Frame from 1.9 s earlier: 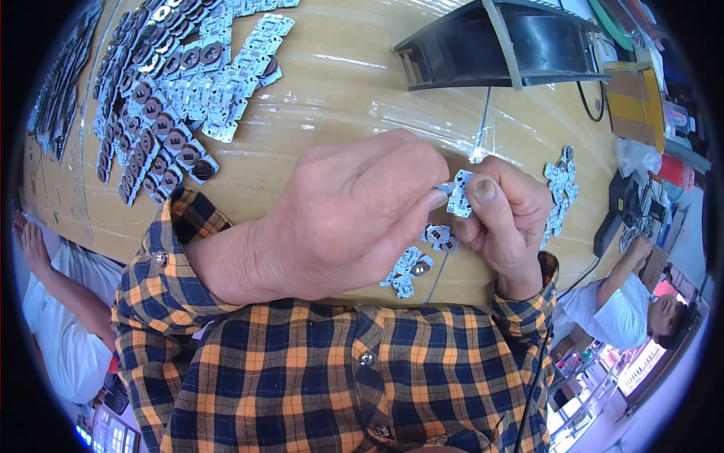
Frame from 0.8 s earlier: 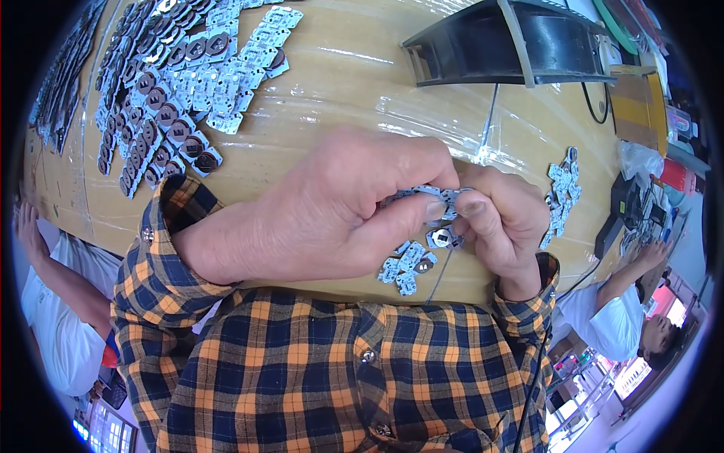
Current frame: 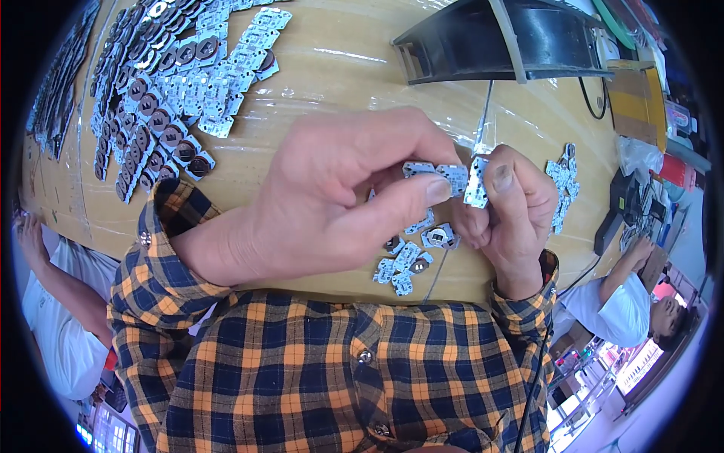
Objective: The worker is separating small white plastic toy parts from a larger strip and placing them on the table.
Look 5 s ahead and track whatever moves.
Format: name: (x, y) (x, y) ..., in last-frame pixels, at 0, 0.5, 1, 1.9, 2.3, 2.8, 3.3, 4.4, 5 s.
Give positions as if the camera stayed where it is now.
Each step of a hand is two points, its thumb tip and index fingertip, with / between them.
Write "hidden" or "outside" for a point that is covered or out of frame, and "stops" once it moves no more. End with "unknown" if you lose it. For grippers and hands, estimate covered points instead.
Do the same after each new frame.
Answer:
short white circuit board strip: (436, 174) (445, 180) (425, 146) (445, 213) (446, 181) (440, 164) (444, 175) (463, 207) (463, 199)
small white circuit board: (477, 181) (467, 187) (448, 198) hidden hidden hidden hidden hidden hidden
small white circuit board: hidden hidden hidden (480, 219) (470, 187) (464, 191) (436, 210) hidden hidden
left hand: (433, 193)/(444, 169) (420, 185)/(447, 162) (423, 163)/(431, 140) (451, 214)/(456, 209) (433, 188)/(465, 161) (429, 178)/(448, 147) (423, 179)/(439, 164) (443, 213)/(463, 183) (433, 219)/(439, 197)
right hand: (504, 161)/(482, 198) (483, 172)/(473, 203) (473, 166)/(461, 194) (494, 190)/(473, 233) (493, 170)/(478, 204) (484, 176)/(467, 205) (466, 184)/(457, 211) (488, 185)/(476, 225) (482, 185)/(464, 216)

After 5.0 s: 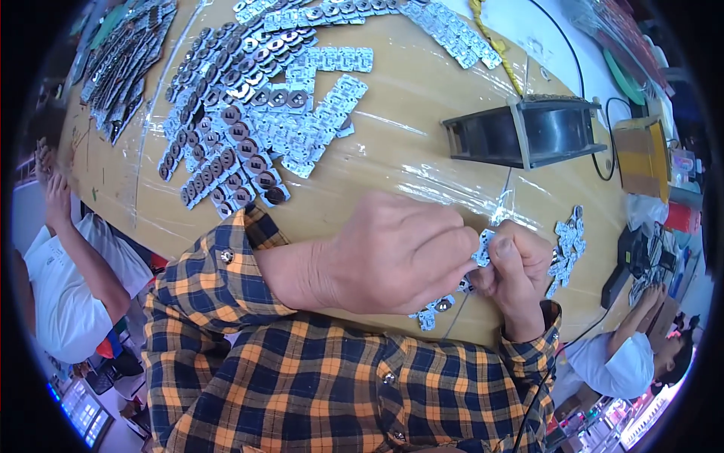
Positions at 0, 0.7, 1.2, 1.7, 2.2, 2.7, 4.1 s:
long white circuit board strip: (324, 122) (343, 95) (445, 200) (457, 201) (466, 193) (439, 239) (470, 221)
silver coin battery: hidden hidden (500, 232) (510, 227) (528, 225) hidden hidden
left hand: (459, 261)/(466, 242) (343, 110)/(327, 92) (435, 224)/(420, 196) (433, 167)/(436, 169) (436, 159)/(441, 166) (430, 228)/(429, 199) (436, 229)/(463, 207)
right hand: (499, 237)/(483, 263) (465, 254)/(481, 270) (507, 231)/(492, 252) (523, 221)/(506, 251) (540, 221)/(516, 245) (507, 241)/(497, 262) (500, 222)/(488, 248)

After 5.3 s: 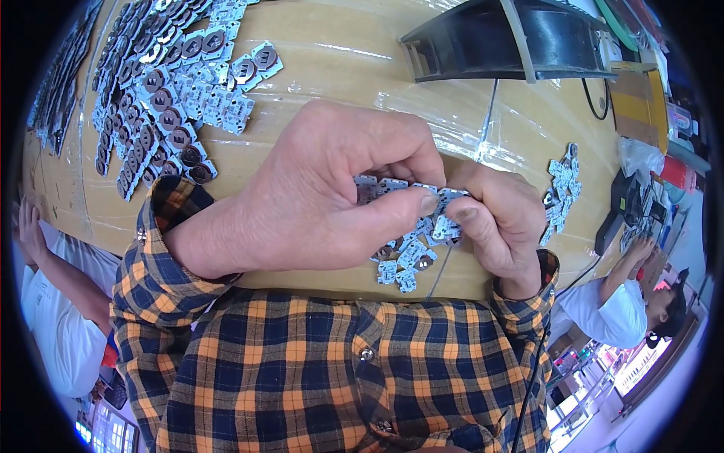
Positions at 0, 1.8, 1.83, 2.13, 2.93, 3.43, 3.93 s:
long white circuit board strip: (402, 190) hidden hidden (392, 137) (426, 195) (456, 175) (453, 173)
small white circuit board: hidden (467, 190) (468, 190) (445, 197) hidden hidden hidden
small white circuit board: hidden hidden hidden hidden (480, 204) (473, 180) (471, 180)
left hand: (423, 199)/(427, 191) (422, 184)/(453, 168) (423, 189)/(455, 176) (406, 144)/(427, 129) (459, 202)/(451, 200) (419, 176)/(456, 155) (422, 176)/(455, 157)
right hand: (453, 205)/(452, 203) (485, 171)/(474, 204) (486, 169)/(474, 203) (458, 177)/(469, 196) (493, 179)/(466, 220) (490, 168)/(478, 200) (488, 166)/(477, 200)

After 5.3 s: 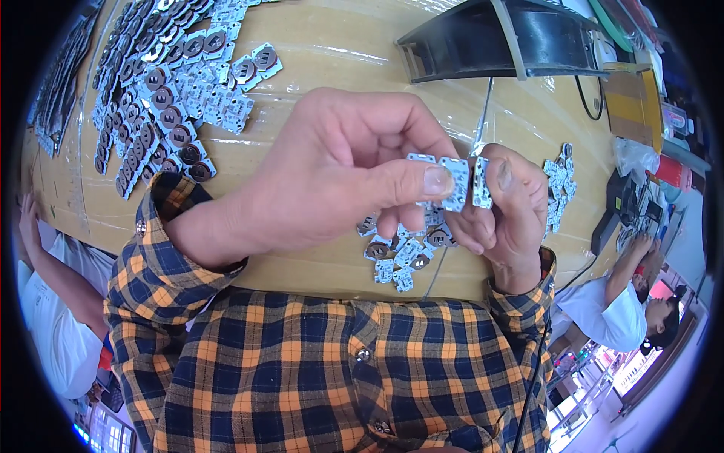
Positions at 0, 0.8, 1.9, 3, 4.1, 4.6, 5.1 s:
long white circuit board strip: (441, 181) (435, 168) (438, 176) (443, 169) (447, 178) (444, 169) (451, 180)
small white circuit board: (481, 182) (468, 180) (453, 210) hidden hidden hidden hidden
small white circuit board: hidden hidden hidden (473, 181) (469, 179) (435, 207) hidden
left hand: (444, 181)/(448, 171) (418, 176)/(446, 151) (430, 190)/(438, 178) (437, 181)/(444, 158) (427, 180)/(450, 161) (430, 174)/(441, 157) (438, 180)/(448, 167)
right hand: (505, 152)/(485, 201) (486, 165)/(465, 196) (463, 191)/(461, 203) (494, 167)/(470, 201) (491, 163)/(477, 197) (432, 218)/(442, 221) (477, 185)/(462, 199)

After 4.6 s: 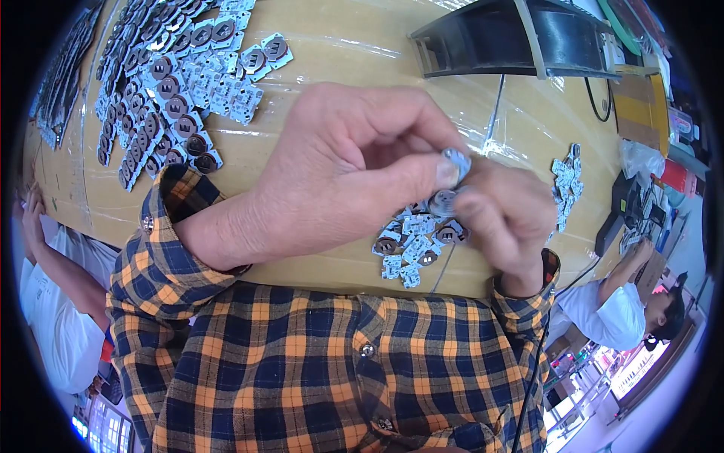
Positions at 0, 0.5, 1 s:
long white circuit board strip: (456, 165) (463, 177) (466, 205)
left hand: (442, 169)/(452, 153) (450, 176)/(459, 163) (456, 204)/(474, 184)
right hand: (442, 214)/(451, 217) (488, 182)/(472, 196) (482, 189)/(467, 212)

